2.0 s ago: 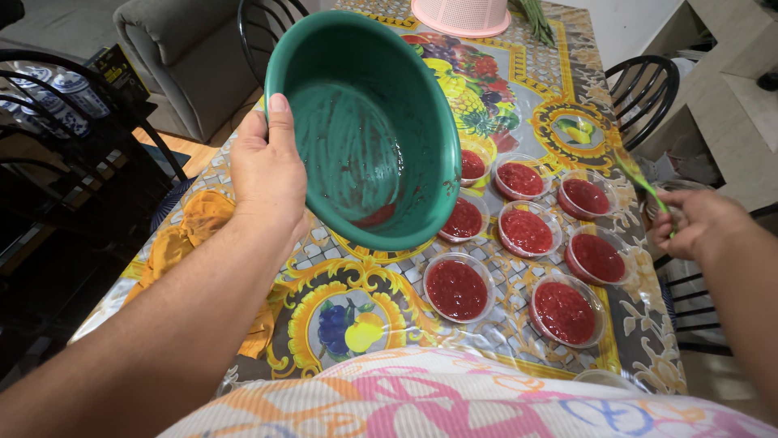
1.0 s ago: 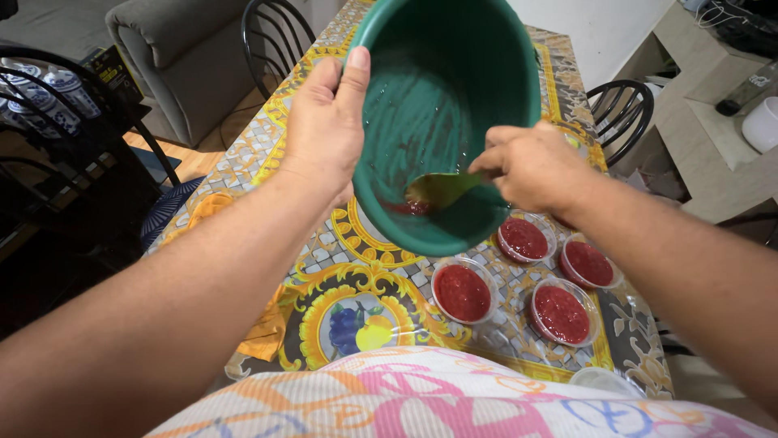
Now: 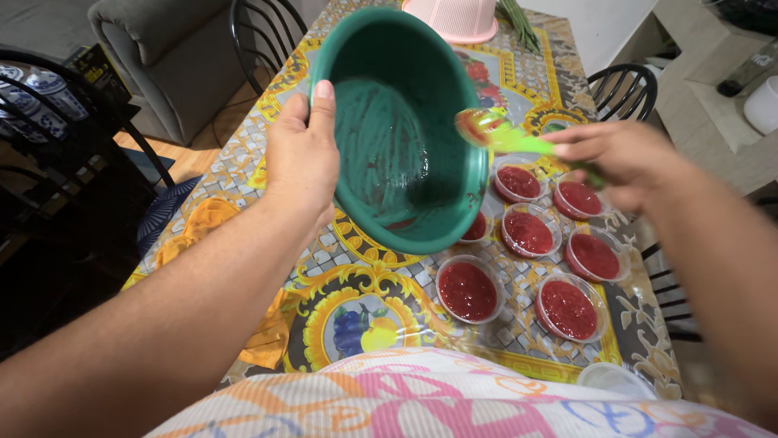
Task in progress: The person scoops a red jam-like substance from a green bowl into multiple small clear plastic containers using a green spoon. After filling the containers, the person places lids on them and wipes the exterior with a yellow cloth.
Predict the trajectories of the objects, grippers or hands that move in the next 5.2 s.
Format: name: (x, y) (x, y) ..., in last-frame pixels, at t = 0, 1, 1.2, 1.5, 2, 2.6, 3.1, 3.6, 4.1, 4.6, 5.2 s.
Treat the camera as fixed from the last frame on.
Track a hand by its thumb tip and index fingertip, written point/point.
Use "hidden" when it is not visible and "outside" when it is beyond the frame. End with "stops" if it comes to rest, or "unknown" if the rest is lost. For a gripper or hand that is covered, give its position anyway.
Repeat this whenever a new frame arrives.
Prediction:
green plastic bowl: (399, 131) (408, 134) (404, 130) (404, 129) (401, 127) (388, 126) (387, 125) (395, 127) (416, 130) (398, 142) (334, 127)
green plastic spoon: (511, 137) (597, 147) (590, 148) (582, 162) (561, 178) (561, 176) (569, 168) (589, 120) (446, 169) (402, 200) (451, 126)
left hand: (323, 87)/(339, 110) (334, 90)/(344, 120) (327, 85)/(336, 117) (326, 83)/(330, 120) (322, 83)/(328, 118) (307, 83)/(309, 125) (303, 81)/(306, 123) (318, 85)/(325, 122) (334, 61)/(335, 98) (326, 75)/(329, 110) (253, 80)/(258, 123)
right hand: (561, 151)/(548, 140) (620, 156)/(620, 142) (615, 157)/(616, 146) (606, 177)/(598, 160) (585, 188)/(579, 179) (584, 183)/(575, 176) (594, 177)/(587, 168) (611, 139)/(606, 130) (483, 161)/(463, 156) (433, 194)/(414, 185) (496, 133)/(487, 120)

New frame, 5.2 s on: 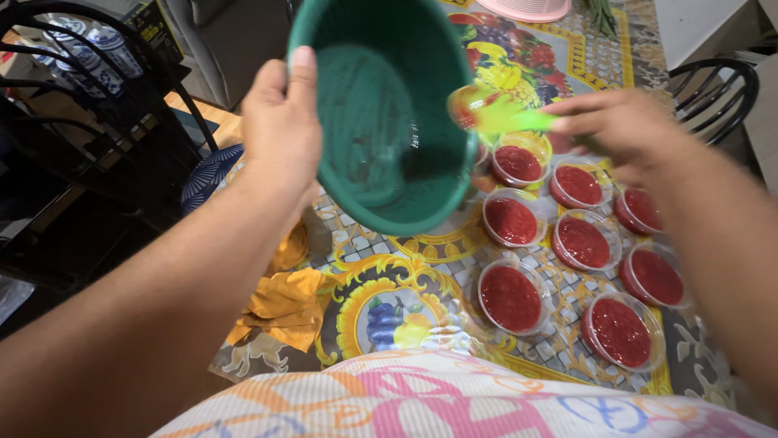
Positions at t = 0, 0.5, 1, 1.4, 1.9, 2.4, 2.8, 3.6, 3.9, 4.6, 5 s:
green plastic bowl: (382, 109) (368, 114) (366, 118) (369, 121) (404, 119) (412, 117) (413, 135) (301, 107) (303, 115) (301, 119) (315, 124)
green plastic spoon: (508, 117) (571, 138) (568, 140) (574, 143) (450, 129) (411, 180) (391, 181) (502, 102) (502, 97) (482, 132) (497, 112)
left hand: (302, 51)/(303, 99) (284, 65)/(286, 114) (282, 78)/(293, 119) (286, 75)/(293, 120) (322, 53)/(324, 94) (341, 54)/(338, 95) (354, 78)/(340, 118) (203, 64)/(224, 104) (208, 71)/(220, 120) (203, 76)/(219, 120) (215, 87)/(239, 123)
right hand: (560, 128)/(550, 113) (595, 147)/(591, 135) (599, 152)/(594, 140) (596, 154)/(594, 149) (501, 122)/(473, 117) (443, 167)/(423, 163) (424, 172)/(403, 166) (524, 109)/(522, 95) (526, 110)/(523, 102) (506, 139)/(495, 131) (517, 126)/(514, 113)

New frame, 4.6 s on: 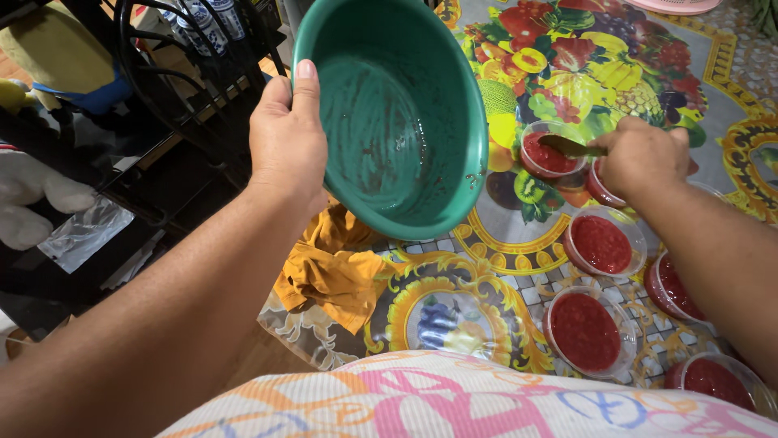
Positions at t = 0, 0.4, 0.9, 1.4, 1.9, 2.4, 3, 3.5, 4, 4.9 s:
green plastic bowl: (389, 117) (402, 123) (438, 153) (458, 225) (447, 251) (414, 292) (388, 321) (440, 282) (456, 284) (495, 128)
green plastic spoon: (579, 148) (601, 128) (566, 132) (486, 217) (496, 246) (480, 286) (482, 318) (525, 279) (480, 120) (480, 120)
left hand: (304, 63)/(311, 109) (313, 75)/(329, 113) (342, 107)/(361, 127) (337, 180)/(361, 184) (313, 217)/(341, 217) (287, 239)/(322, 238) (258, 257)/(298, 254) (301, 229)/(332, 224) (311, 259)/(346, 254) (362, 248)/(388, 260)
right hand: (607, 161)/(595, 150) (624, 148)/(623, 133) (606, 165)/(603, 145) (522, 243)/(527, 226) (507, 273)/(524, 270) (482, 375)/(468, 365) outside outside/(613, 429) (562, 399)/(554, 390) (568, 230)/(563, 229)

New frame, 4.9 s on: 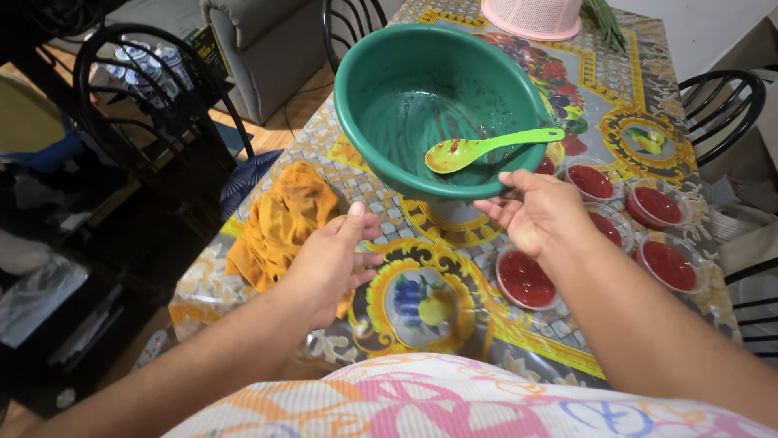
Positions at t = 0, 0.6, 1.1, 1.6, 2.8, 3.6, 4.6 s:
green plastic bowl: (440, 112) (397, 133) (378, 110) (365, 100) (395, 104) stops
yellow cloth: (282, 231) (282, 231) (282, 231) (282, 231) (282, 231) (383, 243) (452, 295)
left hand: (360, 207)/(379, 223) (343, 168)/(336, 170) (331, 146)/(326, 140) (333, 136)/(326, 126) (468, 234)/(466, 224) (404, 215)/(401, 225) (489, 319)/(498, 288)
right hand: (509, 174)/(505, 176) (452, 190)/(458, 191) (429, 161)/(432, 160) (426, 172)/(427, 174) (547, 257)/(537, 246) (401, 254)/(406, 263) (543, 348)/(525, 344)

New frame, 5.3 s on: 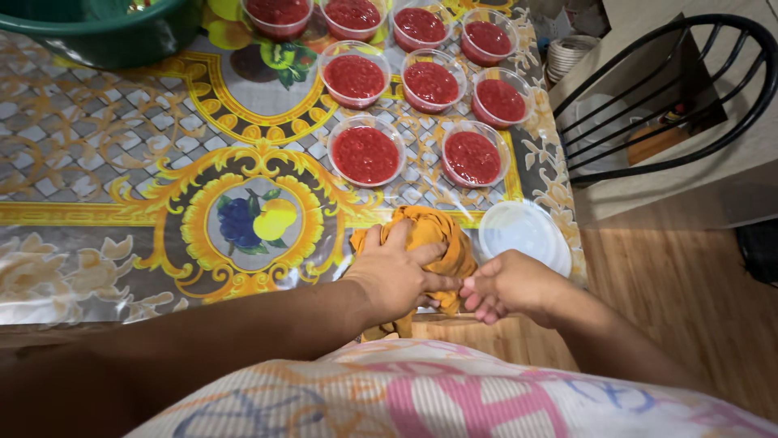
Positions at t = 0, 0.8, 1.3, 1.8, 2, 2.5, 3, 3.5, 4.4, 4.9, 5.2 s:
yellow cloth: (419, 249) (243, 161) (218, 169) (114, 125) (78, 143) stops
clear plastic container of red jam: (366, 153) (366, 153) (366, 153) (366, 153) (366, 153) (394, 146) (397, 149) (391, 152) (378, 137) (309, 108) (309, 108)
clear round plastic lid: (520, 236) (520, 236) (520, 236) (520, 236) (520, 236) (520, 236) (524, 229) (521, 228) (536, 246) (486, 210) (414, 191)
clear round plastic lid: hidden hidden hidden hidden hidden hidden hidden hidden hidden (487, 207) (410, 186)
left hand: (430, 310)/(458, 288) (165, 120)/(208, 112) (166, 127)/(178, 140) (96, 97)/(89, 64) (172, 117)/(164, 69) (372, 137)/(364, 133) (365, 159)/(363, 145) (353, 163)/(354, 151) (385, 169)/(372, 139) (358, 169)/(349, 153) (372, 180)/(373, 180)
right hand: (469, 282)/(468, 296) (213, 195)/(228, 195) (190, 178)/(191, 184) (347, 167)/(341, 160) (459, 214)/(473, 200) (511, 258)/(514, 251) (508, 263)/(514, 252) (528, 257)/(534, 251) (549, 247)/(554, 247) (531, 192)/(529, 187) (458, 178)/(457, 170)

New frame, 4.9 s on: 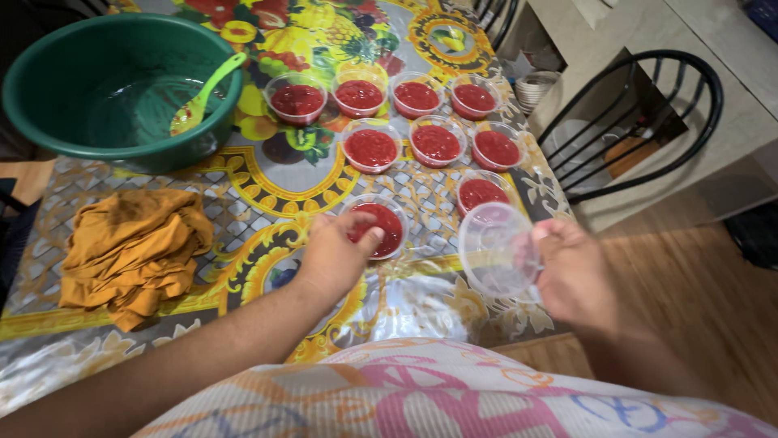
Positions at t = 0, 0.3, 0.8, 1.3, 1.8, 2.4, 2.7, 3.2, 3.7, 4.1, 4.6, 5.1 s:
clear plastic container of red jam: (374, 227) (374, 227) (374, 227) (374, 227) (374, 227) (374, 227) (374, 227) (374, 227) (355, 224) (350, 226) (324, 258) (323, 268)
clear round plastic lid: (498, 251) (430, 244) (439, 236) (445, 249) (433, 252) (383, 235) (389, 232) (407, 243) (444, 218) (431, 216) (396, 240) (361, 256)
clear round plastic lid: (498, 251) (425, 244) (435, 236) (443, 251) (451, 258) (513, 269) (506, 268) (505, 258) stops
left hand: (377, 235)/(367, 222) (392, 243)/(391, 241) (428, 235)/(416, 229) (451, 274)/(432, 254) (428, 254)/(417, 248) (369, 228)/(362, 227) (365, 228)/(358, 227) (374, 235)/(368, 236) (332, 231)/(334, 229) (337, 244)/(334, 227) (318, 268)/(319, 255) (323, 269)/(323, 263)
right hand: (535, 230)/(533, 226) (467, 228)/(465, 220) (457, 228)/(449, 221) (457, 228)/(441, 231) (475, 236)/(449, 238) (495, 286)/(538, 223) (496, 250)/(508, 230) (434, 247)/(434, 230) (467, 229)/(464, 219) (453, 229)/(450, 219) (420, 241)/(415, 229) (384, 248)/(383, 236)

